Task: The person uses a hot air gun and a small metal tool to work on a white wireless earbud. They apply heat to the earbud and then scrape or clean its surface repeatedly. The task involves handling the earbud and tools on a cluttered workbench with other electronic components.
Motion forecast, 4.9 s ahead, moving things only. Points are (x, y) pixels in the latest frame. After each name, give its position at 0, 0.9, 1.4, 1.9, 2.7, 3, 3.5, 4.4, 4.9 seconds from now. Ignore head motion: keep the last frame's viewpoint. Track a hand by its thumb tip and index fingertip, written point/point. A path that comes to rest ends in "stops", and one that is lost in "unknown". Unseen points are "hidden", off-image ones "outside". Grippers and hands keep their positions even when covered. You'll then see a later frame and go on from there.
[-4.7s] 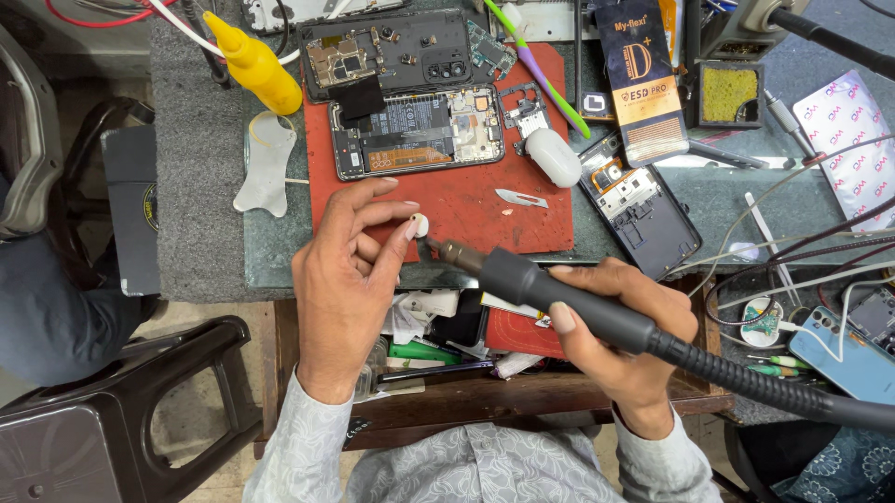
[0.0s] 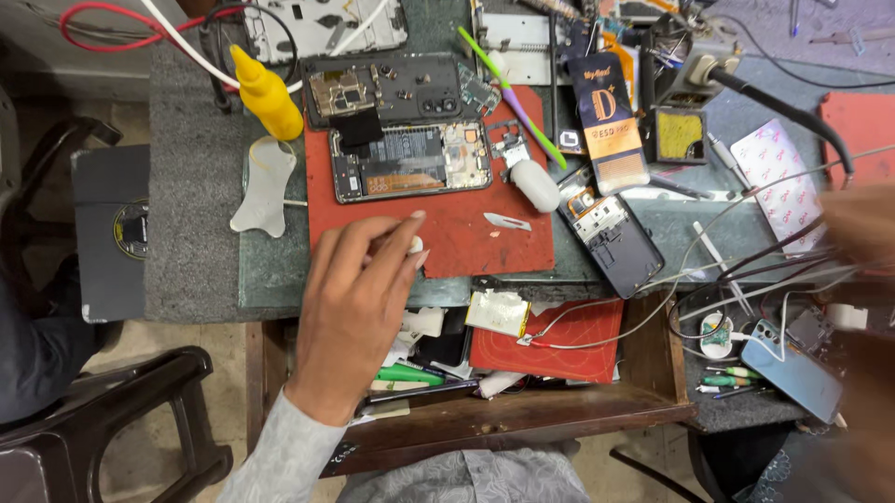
white wireless earbud: (415, 245) (424, 237) (448, 223) stops
small metal scalpel blade: (506, 221) (476, 225) (462, 227) (461, 229) (460, 228) (460, 228) (457, 229) stops
left hand: (418, 260)/(415, 220) (421, 252)/(417, 223) (440, 239)/(438, 206) (444, 236)/(441, 205) (444, 237)/(441, 207) (445, 237)/(441, 208) (444, 234)/(440, 209) (438, 238)/(442, 209) (437, 237)/(442, 206)
right hand: (653, 248)/(649, 220) (517, 230)/(496, 210) (477, 236)/(474, 218) (473, 239)/(476, 221) (472, 238)/(474, 223) (471, 238)/(471, 222) (472, 240)/(466, 222) stops

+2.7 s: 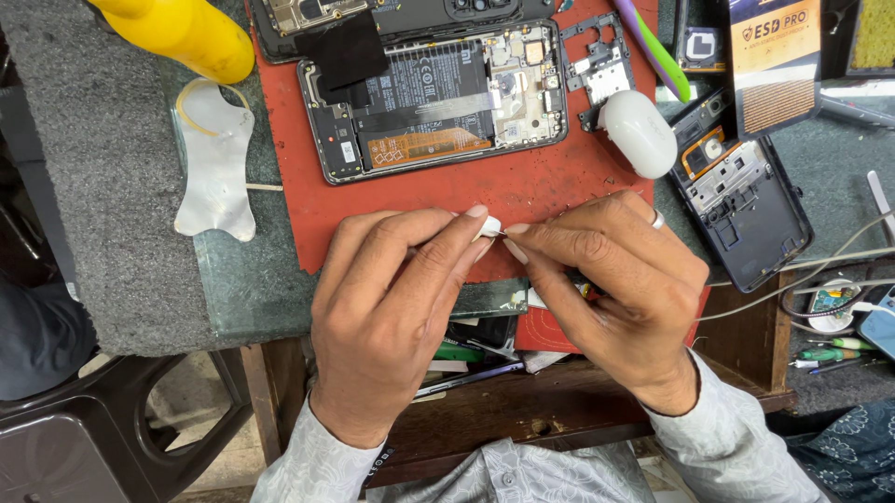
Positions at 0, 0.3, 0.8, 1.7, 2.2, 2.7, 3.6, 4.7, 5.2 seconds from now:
right hand: (520, 243)/(526, 228) (519, 243)/(523, 227) (520, 247)/(515, 229) (524, 245)/(514, 232) (519, 242)/(508, 230) (519, 243)/(511, 232) (519, 239)/(506, 229) (535, 229)/(533, 215) (530, 229)/(529, 220)

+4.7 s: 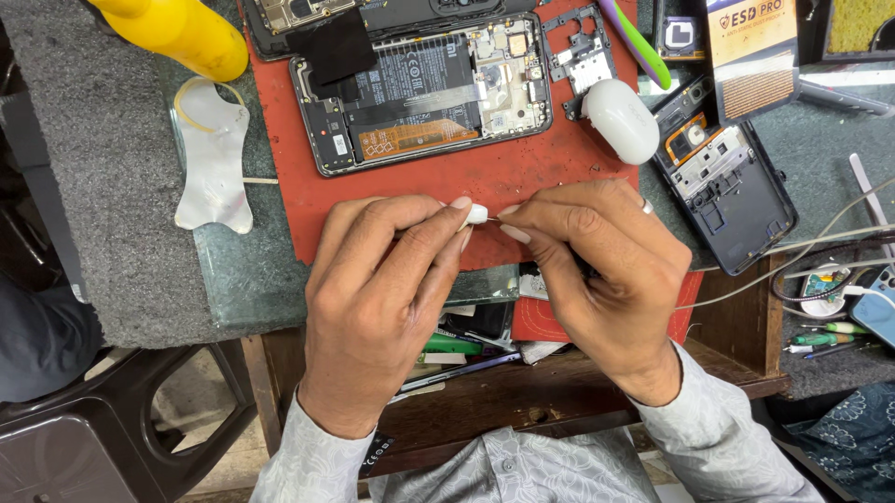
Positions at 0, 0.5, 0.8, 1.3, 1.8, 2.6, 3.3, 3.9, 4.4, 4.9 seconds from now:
right hand: (522, 221)/(518, 207) (517, 221)/(514, 212) (514, 220)/(514, 210) (516, 220)/(514, 210) (516, 218)/(515, 208) (510, 231)/(507, 213) (510, 233)/(503, 219) (514, 231)/(500, 219) (514, 235)/(491, 219) (511, 237)/(490, 226)

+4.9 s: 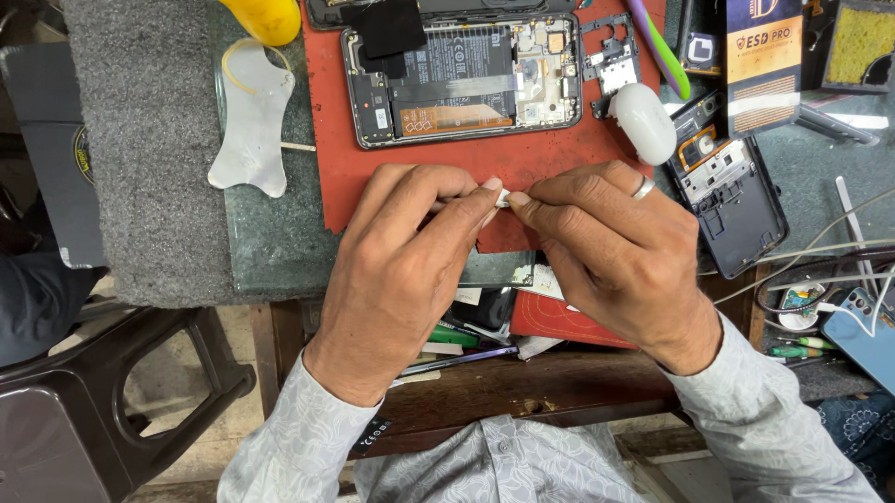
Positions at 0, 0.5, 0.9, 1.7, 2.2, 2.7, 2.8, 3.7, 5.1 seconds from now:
left hand: (484, 223)/(498, 182) (476, 225)/(499, 177) (471, 225)/(500, 173) (467, 228)/(500, 170) (466, 229)/(501, 171) (486, 219)/(501, 173) (486, 220)/(501, 174) unknown
right hand: (538, 216)/(523, 201) (533, 212)/(524, 201) (534, 215)/(523, 194) (534, 220)/(523, 189) (536, 221)/(522, 191) (557, 215)/(548, 190) (558, 216)/(550, 189) (547, 217)/(542, 194) (558, 222)/(529, 201)

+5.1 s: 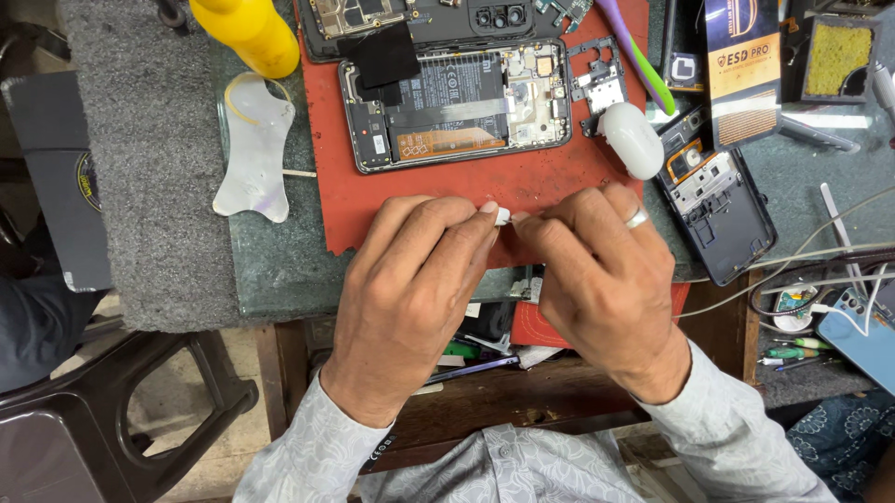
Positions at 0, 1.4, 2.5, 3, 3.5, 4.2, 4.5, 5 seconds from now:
small metal scalpel blade: (512, 221) hidden hidden hidden hidden (534, 216) (520, 221) (518, 221)
left hand: (489, 237)/(487, 207) (473, 252)/(482, 206) (470, 250)/(484, 210) (469, 246)/(486, 209) (468, 244)/(488, 209) (487, 242)/(495, 208) (495, 239)/(499, 206) (498, 236)/(500, 206)
right hand: (551, 239)/(523, 220) (529, 233)/(512, 217) (535, 236)/(513, 216) (534, 234)/(514, 219) (535, 238)/(512, 220) (560, 217)/(551, 207) (552, 227)/(537, 215) (551, 226)/(535, 213)

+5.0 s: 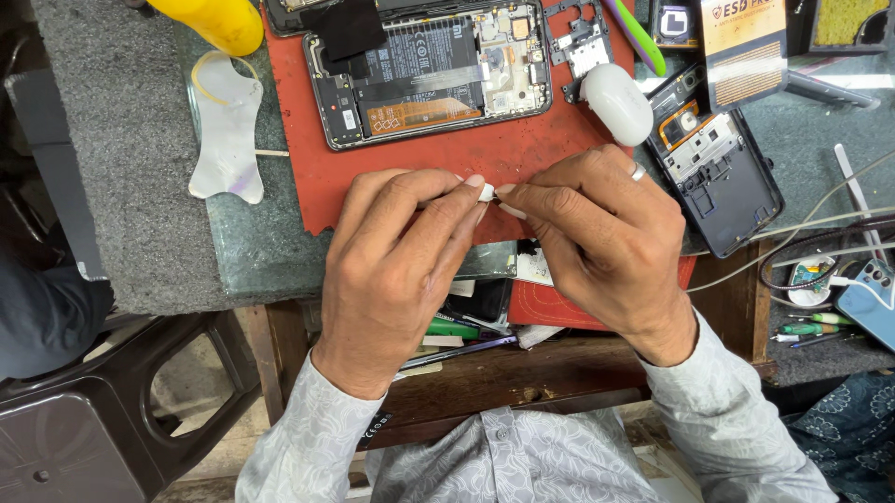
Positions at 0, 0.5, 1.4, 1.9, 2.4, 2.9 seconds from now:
left hand: (475, 214)/(474, 182) (475, 213)/(473, 182) (473, 213)/(468, 188) (472, 212)/(458, 198) (469, 211)/(457, 192) (469, 211)/(463, 190)

